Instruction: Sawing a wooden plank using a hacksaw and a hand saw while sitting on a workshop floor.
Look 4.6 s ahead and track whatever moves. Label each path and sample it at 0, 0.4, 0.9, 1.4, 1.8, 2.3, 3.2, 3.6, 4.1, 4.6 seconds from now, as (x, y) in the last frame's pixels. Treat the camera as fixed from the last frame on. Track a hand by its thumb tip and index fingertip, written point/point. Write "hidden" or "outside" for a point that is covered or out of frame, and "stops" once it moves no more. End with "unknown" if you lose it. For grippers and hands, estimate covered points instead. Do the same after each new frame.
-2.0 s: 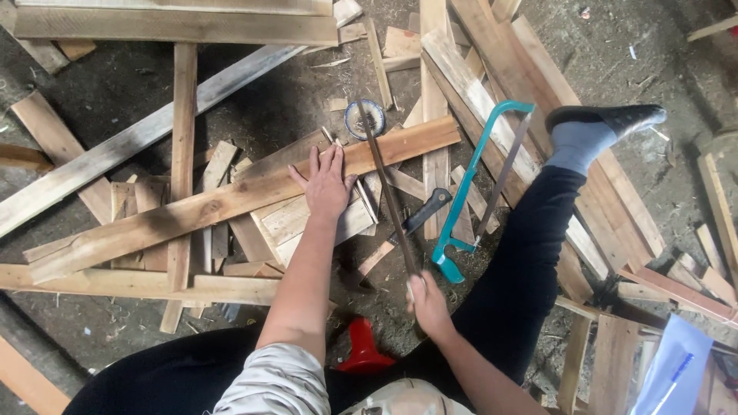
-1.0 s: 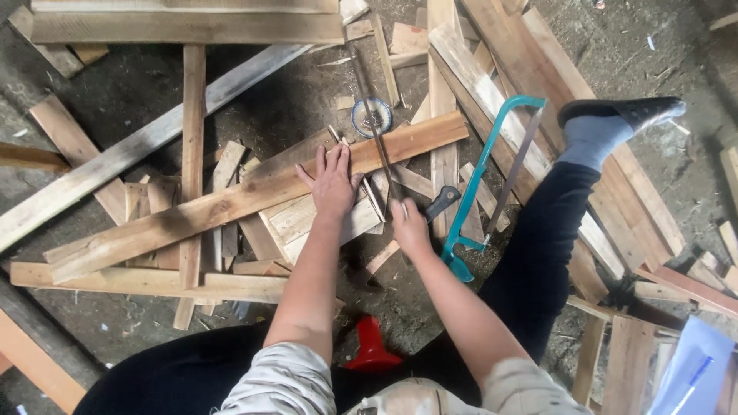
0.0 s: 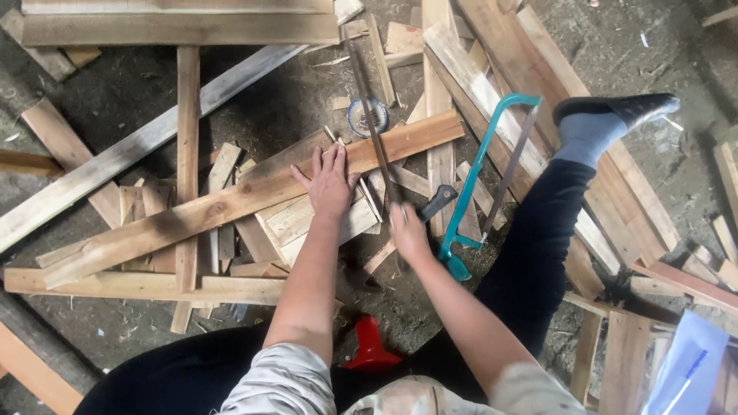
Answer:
hand saw with long dark blade: (375, 135) (388, 177) (384, 170) (367, 121) (389, 189) (361, 106) (367, 122) (390, 198) (370, 135) (377, 153)
right hand: (392, 208)/(396, 211) (413, 255)/(417, 253) (407, 255)/(412, 252) (392, 194)/(392, 199) (411, 275)/(413, 269) (383, 174)/(384, 185) (385, 189)/(385, 197) (415, 283)/(413, 286) (395, 202)/(396, 210) (393, 231)/(398, 227)

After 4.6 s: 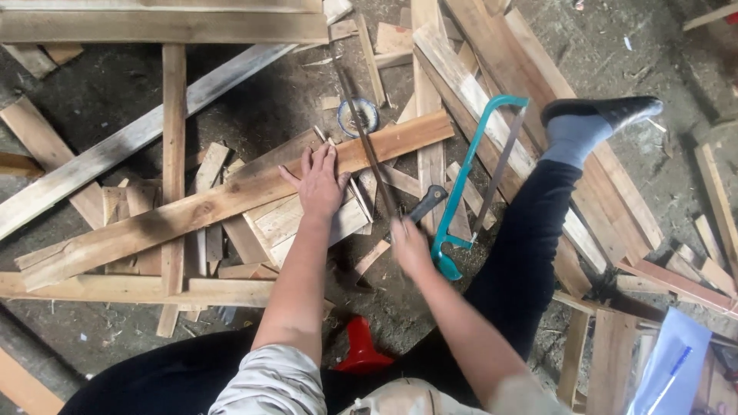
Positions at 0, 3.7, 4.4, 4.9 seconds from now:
long wooden plank: (238, 197) (189, 215) (230, 182) (225, 187)
hand saw with long dark blade: (369, 152) (373, 214) (347, 112) (364, 164)
left hand: (346, 174)/(331, 149) (386, 209)/(366, 201) (322, 169)/(299, 140) (324, 172)/(301, 144)
right hand: (385, 230)/(390, 227) (395, 270)/(388, 276) (367, 179)/(364, 194) (385, 236)/(389, 232)

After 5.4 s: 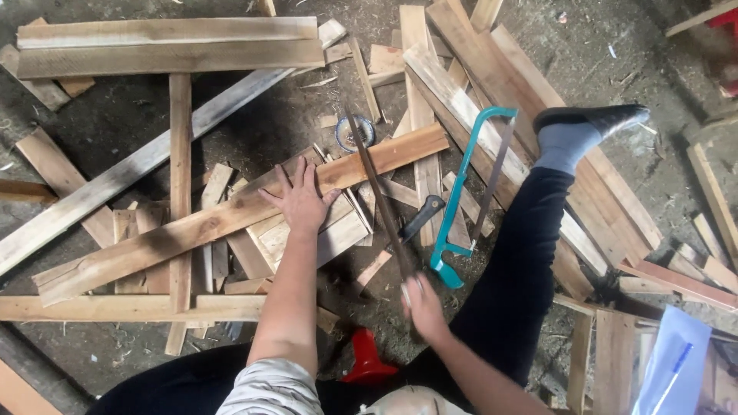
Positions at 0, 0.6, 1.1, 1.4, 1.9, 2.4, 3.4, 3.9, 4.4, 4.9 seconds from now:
long wooden plank: (242, 211) (244, 205) (244, 211) (253, 226) (259, 230) (239, 220) (248, 207) (255, 191) (245, 169) (238, 167)
hand saw with long dark blade: (383, 207) (362, 149) (368, 148) (394, 146) (412, 172) (383, 185) (416, 159) (396, 177) (398, 177) (405, 183)
left hand: (337, 192)/(311, 166) (336, 195)/(313, 169) (337, 200)/(310, 171) (340, 207)/(324, 191) (327, 208)/(325, 204) (304, 210)/(289, 197) (277, 232)/(244, 192) (278, 231)/(246, 193) (289, 217)/(270, 172) (291, 215)/(272, 167)
right hand: (409, 278)/(406, 275) (380, 204)/(379, 218) (393, 204)/(384, 221) (419, 224)/(409, 225) (440, 263)/(424, 265) (417, 273)/(409, 279) (430, 270)/(423, 268) (427, 265)/(420, 262) (429, 261)/(422, 269) (423, 257)/(423, 263)

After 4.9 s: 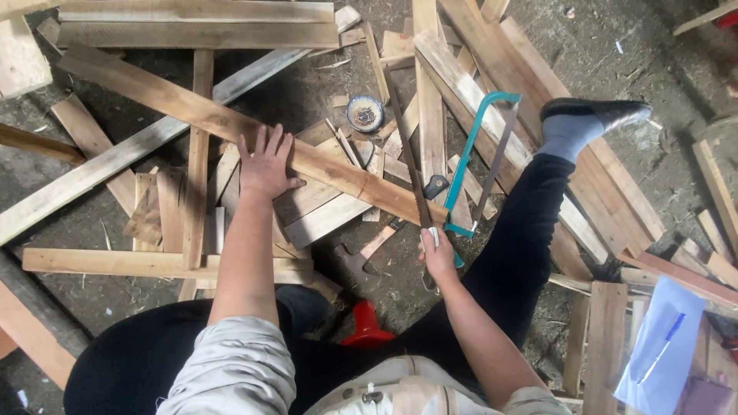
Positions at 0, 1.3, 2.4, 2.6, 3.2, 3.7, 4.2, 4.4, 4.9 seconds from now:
long wooden plank: (256, 137) (257, 202) (265, 195) (268, 194) (266, 195) (264, 198) (263, 197) (262, 196) (268, 186)
hand saw with long dark blade: (409, 159) (382, 168) (361, 131) (370, 148) (362, 132) (370, 150) (384, 186) (377, 160) (376, 144)
left hand: (301, 182)/(287, 136) (351, 181)/(339, 156) (362, 178)/(345, 151) (362, 177)/(346, 151) (361, 178)/(344, 152) (361, 176)/(345, 151) (361, 178)/(346, 152) (362, 180)/(347, 154) (365, 186)/(352, 156)
right hand: (423, 229)/(424, 237) (410, 238)/(405, 241) (381, 191)/(384, 200) (386, 219)/(388, 223) (378, 191)/(382, 201) (393, 210)/(391, 222) (413, 255)/(407, 263) (403, 213)/(398, 228) (395, 197)/(390, 215)

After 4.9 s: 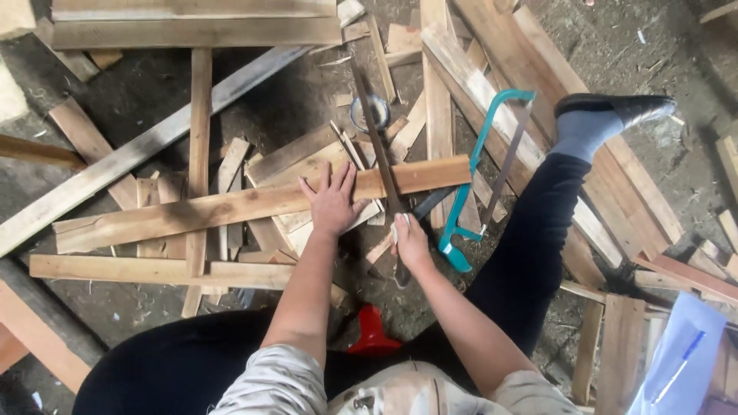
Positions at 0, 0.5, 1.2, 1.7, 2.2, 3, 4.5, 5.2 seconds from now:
hand saw with long dark blade: (379, 156) (375, 139) (389, 199) (386, 190) (371, 152) (384, 189) (387, 187) (384, 178)
right hand: (400, 213)/(394, 231) (396, 206)/(389, 219) (412, 275)/(405, 285) (409, 269)/(408, 267) (392, 222)/(392, 229) (415, 272)/(411, 268) (410, 267)/(412, 268) (401, 254)/(402, 257)

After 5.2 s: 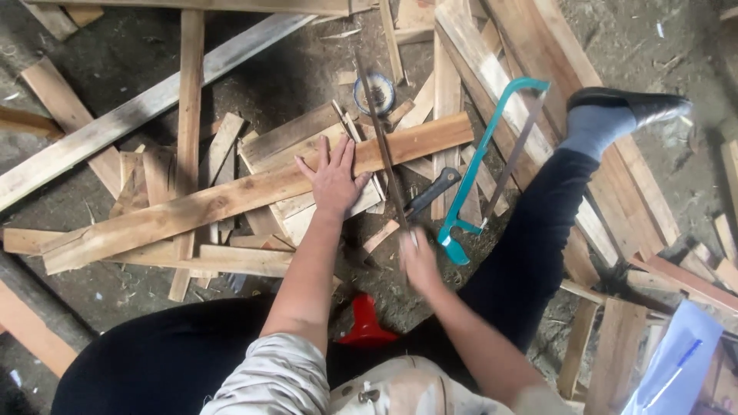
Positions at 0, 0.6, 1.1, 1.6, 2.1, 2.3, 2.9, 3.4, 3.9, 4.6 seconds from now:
hand saw with long dark blade: (385, 156) (389, 164) (391, 184) (387, 161) (372, 110) (389, 168) (384, 144) (375, 111) (382, 135) (381, 133)
right hand: (402, 236)/(403, 238) (406, 244)/(409, 242) (415, 272)/(412, 271) (398, 239)/(400, 238) (393, 187)/(393, 195) (414, 252)/(418, 246) (404, 223)/(401, 229) (393, 182)/(391, 193) (403, 219)/(406, 221) (406, 203)/(403, 208)

